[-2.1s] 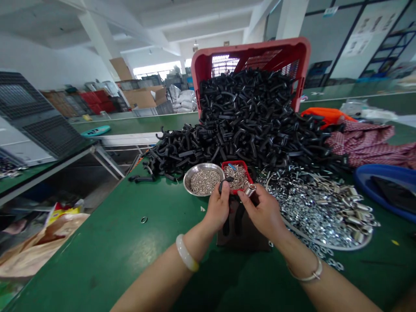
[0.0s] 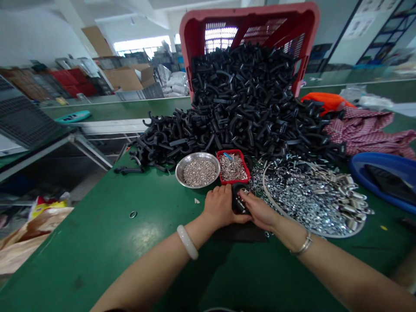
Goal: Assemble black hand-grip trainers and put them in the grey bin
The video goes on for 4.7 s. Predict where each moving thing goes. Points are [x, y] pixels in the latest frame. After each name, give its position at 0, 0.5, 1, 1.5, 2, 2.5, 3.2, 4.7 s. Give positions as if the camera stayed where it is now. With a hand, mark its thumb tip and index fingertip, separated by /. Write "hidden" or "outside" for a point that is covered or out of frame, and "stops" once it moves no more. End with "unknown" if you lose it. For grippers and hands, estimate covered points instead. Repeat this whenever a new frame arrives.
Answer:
wooden-handled hammer: [408, 263] [408, 263] [408, 263] [408, 263] [408, 263] [408, 263] [408, 263] [302, 217]
left hand: [251, 218]/[231, 188] [243, 226]/[235, 193] [237, 180]/[233, 171] [234, 188]/[229, 191] [237, 197]/[232, 195] [244, 216]/[236, 200] [241, 227]/[237, 189] [242, 227]/[236, 190]
right hand: [238, 191]/[233, 191] [237, 169]/[234, 171] [236, 169]/[236, 168] [247, 186]/[246, 186] [258, 219]/[249, 211] [254, 196]/[250, 196] [248, 197]/[248, 198] [327, 263]/[324, 230]

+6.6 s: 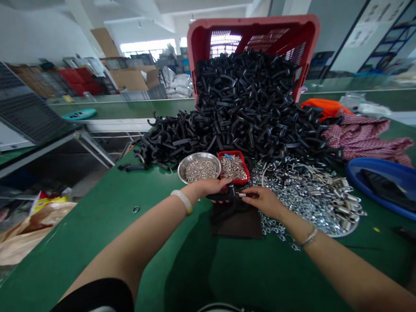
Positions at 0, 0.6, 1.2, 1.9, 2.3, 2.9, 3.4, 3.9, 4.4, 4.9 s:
small blue-handled tool: [228, 158] [228, 158] [243, 151] [252, 185] [249, 185] [256, 187] [257, 173] [237, 159] stops
right hand: [244, 197]/[241, 193] [235, 166]/[235, 165] [243, 162]/[241, 160] [238, 189]/[241, 190] [237, 189]/[242, 189] [241, 191]/[245, 190] [240, 178]/[243, 179] [236, 168]/[237, 170] [208, 174]/[208, 173] [212, 170]/[209, 170]

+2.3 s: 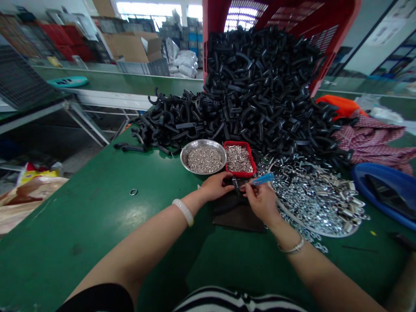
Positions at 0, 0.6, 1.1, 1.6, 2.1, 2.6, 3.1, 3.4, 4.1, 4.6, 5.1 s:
small blue-handled tool: [261, 180] [268, 182] [273, 169] [245, 151] stops
left hand: [234, 188]/[233, 176] [233, 188]/[233, 176] [234, 188]/[234, 175] [226, 172]/[226, 166] [206, 166]/[206, 165] [206, 162]/[206, 161] [238, 185]/[238, 184] [237, 185]/[237, 184] [236, 185]/[235, 184] [242, 174]/[240, 177] [240, 178]/[239, 181]
right hand: [246, 183]/[249, 183] [250, 185]/[253, 185] [252, 172]/[253, 173] [243, 160]/[244, 162] [213, 163]/[213, 163] [218, 159]/[215, 159] [261, 185]/[255, 178] [257, 189]/[252, 185] [257, 192]/[248, 190] [244, 183]/[242, 179] [243, 182]/[241, 183]

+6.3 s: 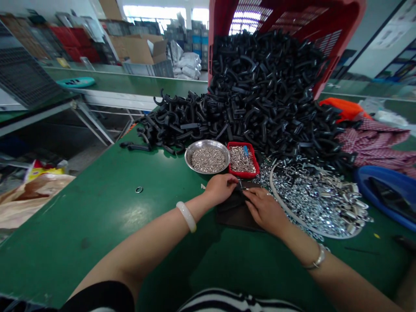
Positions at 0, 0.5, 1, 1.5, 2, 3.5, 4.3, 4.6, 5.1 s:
black hand-grip trainer with spring: [237, 198] [240, 195] [240, 195] [240, 196] [240, 195] [241, 196] [245, 196] stops
left hand: [236, 185]/[239, 183] [228, 178]/[229, 179] [212, 183]/[217, 175] [216, 183]/[224, 175] [218, 182]/[222, 176] [215, 180]/[213, 179] [246, 186]/[248, 175] stops

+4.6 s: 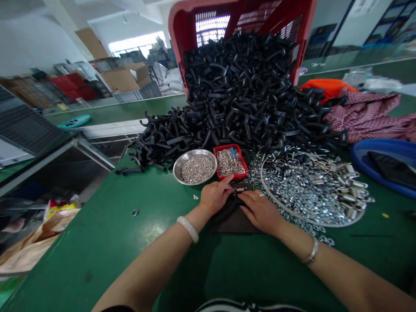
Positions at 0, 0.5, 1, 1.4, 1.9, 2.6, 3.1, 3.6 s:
black hand-grip trainer with spring: [231, 200] [233, 199] [236, 199] [234, 201] [231, 206] [231, 208] [222, 204] [220, 208]
wooden-handled hammer: hidden hidden hidden hidden outside [278, 205] [277, 200] [293, 183]
left hand: [231, 190]/[232, 176] [231, 191]/[233, 176] [231, 193]/[239, 180] [229, 197]/[240, 188] [230, 200]/[237, 195] [227, 213]/[236, 196] [227, 212]/[237, 195] [226, 213]/[232, 189]

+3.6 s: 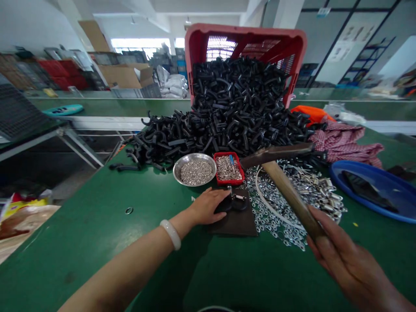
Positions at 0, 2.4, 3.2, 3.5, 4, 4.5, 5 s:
black hand-grip trainer with spring: [233, 202] hidden [176, 209] stops
wooden-handled hammer: [286, 189] [394, 252] stops
black plastic grip handle: hidden hidden [234, 149] [243, 195] [235, 200] [267, 200] [281, 201]
small steel spring: hidden hidden hidden hidden hidden [326, 185] [328, 209]
left hand: [225, 214]/[232, 192] [232, 141]/[230, 134] [233, 133]/[234, 146] [256, 206]/[242, 196] [240, 206]/[239, 199] [276, 201]/[270, 200] [284, 201]/[284, 198]
right hand: [313, 235]/[304, 206] [336, 227]/[335, 207] [305, 171]/[302, 169] [296, 172]/[291, 170] [295, 170]/[301, 174] [329, 184]/[321, 183] [333, 207]/[332, 204]

